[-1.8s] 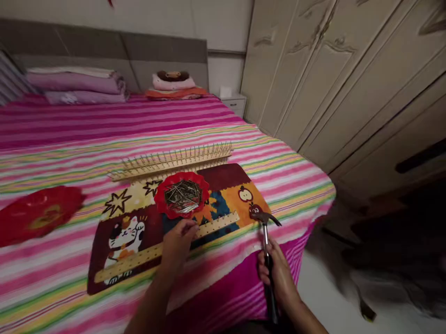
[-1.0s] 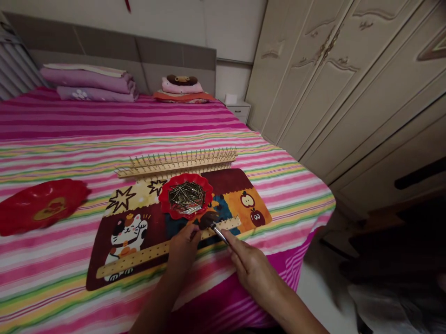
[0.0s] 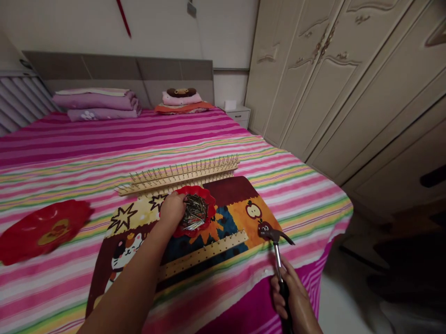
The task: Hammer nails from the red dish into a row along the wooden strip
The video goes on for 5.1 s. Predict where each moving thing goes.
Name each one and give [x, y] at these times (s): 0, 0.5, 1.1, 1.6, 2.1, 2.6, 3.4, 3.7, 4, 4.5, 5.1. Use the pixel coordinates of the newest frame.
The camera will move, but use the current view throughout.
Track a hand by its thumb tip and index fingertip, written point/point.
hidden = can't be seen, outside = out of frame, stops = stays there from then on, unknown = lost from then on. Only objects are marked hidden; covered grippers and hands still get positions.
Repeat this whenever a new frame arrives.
claw hammer with black handle: [280, 273] [281, 276] [280, 274] [281, 277] [282, 277] [281, 276] [283, 276] [283, 277] [283, 280] [283, 284] [284, 287]
small metal nail: hidden hidden hidden hidden hidden hidden hidden hidden [178, 212] [196, 248] [197, 252]
left hand: [184, 202]/[188, 202] [171, 198]/[174, 197] [184, 205]/[183, 207] [182, 208]/[182, 210] [177, 202]/[178, 206] [182, 210]/[184, 212] [184, 209]/[183, 208] [179, 204]/[180, 209] [180, 208]/[179, 211] [201, 249]/[196, 249] [198, 255]/[198, 255]

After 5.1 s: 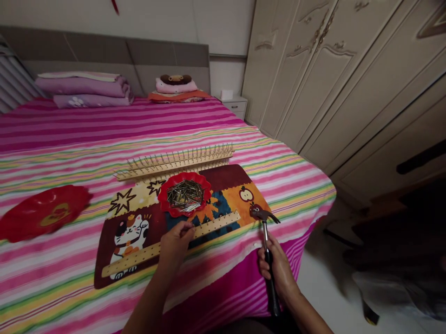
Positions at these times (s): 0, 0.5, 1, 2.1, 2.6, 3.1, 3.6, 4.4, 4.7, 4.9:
claw hammer with black handle: [268, 252] [237, 248] [236, 242] [269, 245] stops
left hand: [194, 228]/[194, 229] [193, 230]/[195, 231] [191, 230]/[193, 231] [188, 199]/[190, 199] [190, 198]/[192, 199] [185, 197]/[188, 199] [182, 204]/[178, 202] [191, 199]/[195, 202] [190, 199]/[194, 202] [189, 201]/[189, 202]
right hand: [265, 239]/[263, 231] [238, 253]/[229, 230] [236, 248]/[229, 227] [268, 237]/[267, 233] [268, 236]/[267, 235] [269, 237]/[267, 236] [267, 238]/[267, 239] stops

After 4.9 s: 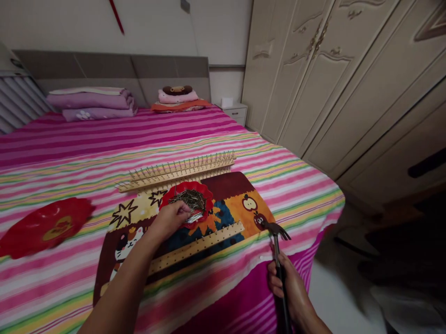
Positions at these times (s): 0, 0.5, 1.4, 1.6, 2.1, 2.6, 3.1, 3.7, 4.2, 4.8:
claw hammer with black handle: [278, 263] [277, 271] [278, 271] [278, 271] [278, 271] [230, 271] [234, 266] [276, 263] [275, 264] [276, 270]
small metal nail: [192, 212] [182, 243] [180, 245] [183, 245] [189, 245] [188, 248] [188, 247] hidden hidden hidden
small metal nail: hidden hidden hidden hidden hidden hidden hidden hidden [191, 214] [167, 242]
left hand: [191, 214]/[191, 215] [183, 244]/[182, 242] [180, 245]/[180, 243] [183, 245]/[183, 240] [188, 246]/[189, 244] [188, 247]/[190, 251] [186, 250]/[189, 249] [191, 218]/[195, 222] [191, 215]/[191, 218] [169, 243]/[166, 241]
right hand: [276, 253]/[275, 257] [274, 256]/[273, 258] [274, 255]/[274, 260] [274, 255]/[273, 258] [274, 256]/[273, 258] [232, 279]/[222, 250] [233, 274]/[227, 247] [274, 253]/[274, 244] [274, 252]/[273, 243] [272, 256]/[271, 245]

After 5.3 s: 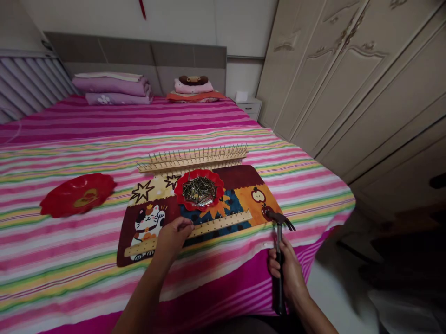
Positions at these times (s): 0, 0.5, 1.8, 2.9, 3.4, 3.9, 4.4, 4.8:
claw hammer with black handle: [279, 253] [275, 253] [281, 247] [282, 253] [281, 256] [280, 254] [279, 256] [226, 245]
small metal nail: hidden hidden hidden [195, 195] [183, 218] [184, 227] stops
left hand: [193, 225]/[193, 227] [191, 228]/[193, 229] [199, 200]/[202, 203] [201, 198]/[197, 195] [179, 222]/[183, 216] [185, 227]/[184, 225] [186, 227]/[188, 226] [184, 228]/[185, 231]
right hand: [277, 241]/[277, 233] [273, 245]/[274, 232] [280, 237]/[280, 231] [281, 240]/[279, 234] [279, 243]/[279, 238] [277, 242]/[279, 240] [279, 242]/[279, 233] [226, 249]/[218, 228]

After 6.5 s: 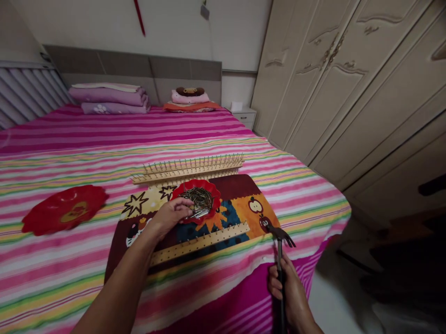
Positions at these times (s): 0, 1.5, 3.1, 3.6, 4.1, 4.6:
claw hammer with black handle: [280, 267] [278, 277] hidden [193, 264] [281, 277] [285, 273]
small metal nail: [192, 207] [170, 247] [171, 251] [170, 252] hidden hidden
left hand: [194, 210]/[193, 205] [169, 247]/[169, 247] [169, 251]/[172, 252] [169, 252]/[169, 259] [178, 224]/[181, 222] [199, 213]/[199, 215]
right hand: [278, 256]/[278, 250] [274, 261]/[274, 258] unknown

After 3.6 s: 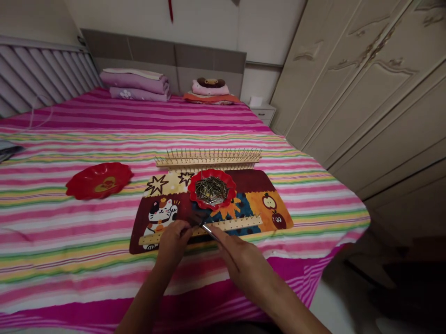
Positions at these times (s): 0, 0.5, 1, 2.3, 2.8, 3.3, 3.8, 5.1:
claw hammer with black handle: [218, 238] [294, 268] [297, 265] [292, 271] [276, 263] [228, 250] [202, 241] [292, 258]
small metal nail: hidden hidden hidden [178, 222] [183, 227] [184, 229] [180, 230] hidden
left hand: [191, 228]/[190, 234] [201, 205]/[203, 204] [218, 199]/[217, 201] [180, 223]/[175, 220] [183, 226]/[183, 228] [182, 229]/[184, 230] [180, 230]/[181, 233] [214, 196]/[216, 200]
right hand: [225, 248]/[211, 224] [295, 255]/[295, 247] [298, 253]/[295, 247] [290, 261]/[291, 252] [274, 259]/[276, 243] [228, 252]/[221, 231] [208, 250]/[196, 227] [293, 246]/[291, 242]

